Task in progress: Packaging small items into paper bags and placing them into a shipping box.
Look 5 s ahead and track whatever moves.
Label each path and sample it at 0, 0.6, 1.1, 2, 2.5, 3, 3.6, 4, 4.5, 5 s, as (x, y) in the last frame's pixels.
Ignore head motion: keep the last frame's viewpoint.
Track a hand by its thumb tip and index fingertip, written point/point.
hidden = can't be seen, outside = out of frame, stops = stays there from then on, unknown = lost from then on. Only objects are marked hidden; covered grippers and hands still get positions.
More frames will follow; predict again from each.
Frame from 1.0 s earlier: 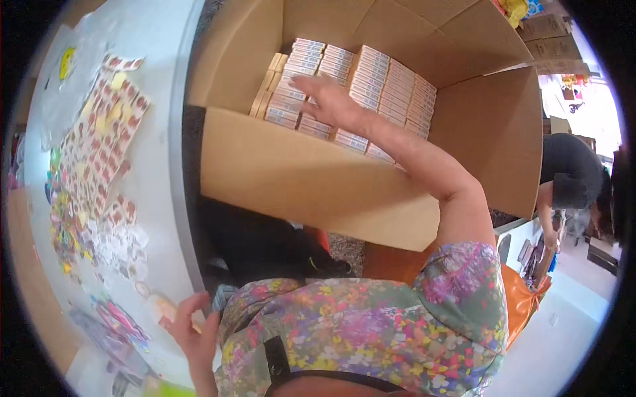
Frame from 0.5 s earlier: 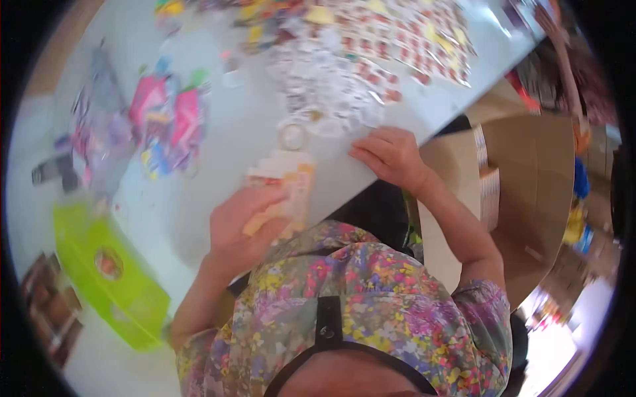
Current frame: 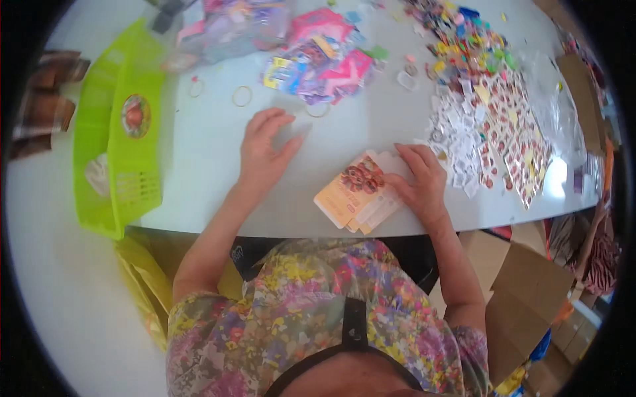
orange cartoon-printed paper carton: (350, 191) (350, 191) (363, 192) (353, 212) (370, 222) (357, 241) (355, 240) (357, 246) (358, 248) (367, 251)
left hand: (299, 143)/(293, 124) (298, 133)/(285, 110) (358, 194)/(347, 170) (362, 238)/(391, 200) (373, 208)/(374, 187) (353, 235)/(351, 205) (346, 217)/(355, 209) (357, 218)/(359, 209) (351, 235)/(355, 229) (365, 235)/(369, 219)
right hand: (389, 176)/(401, 149) (397, 175)/(409, 155) (396, 170)/(406, 151) (378, 183)/(383, 157) (391, 197)/(390, 188) (381, 223)/(385, 199) (382, 217)/(378, 210) (381, 219)/(377, 212) (380, 239)/(376, 228) (384, 244)/(382, 221)

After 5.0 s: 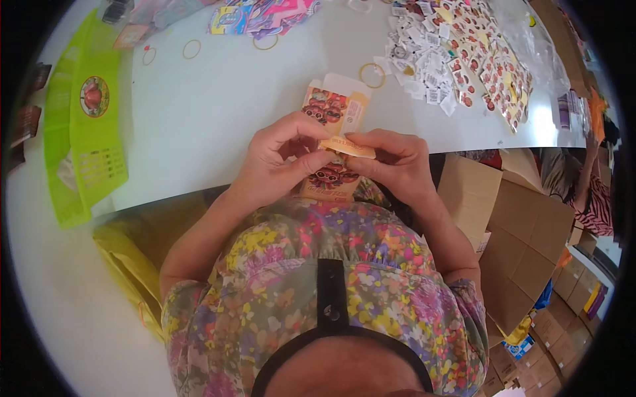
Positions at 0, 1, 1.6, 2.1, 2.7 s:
orange cartoon-printed paper carton: (334, 174) (334, 171) (335, 116) (287, 91) (302, 81)
small yellow-backed sticker sheet: hidden hidden (468, 77) (463, 73) (440, 56)
left hand: (327, 155)/(328, 134) (326, 170)/(331, 137) (338, 151)/(320, 79) (317, 127)/(271, 53) (317, 105)/(290, 56)
right hand: (354, 164)/(347, 140) (360, 148)/(347, 141) (381, 111)/(372, 95) (452, 73)/(461, 70) (448, 51)/(446, 44)

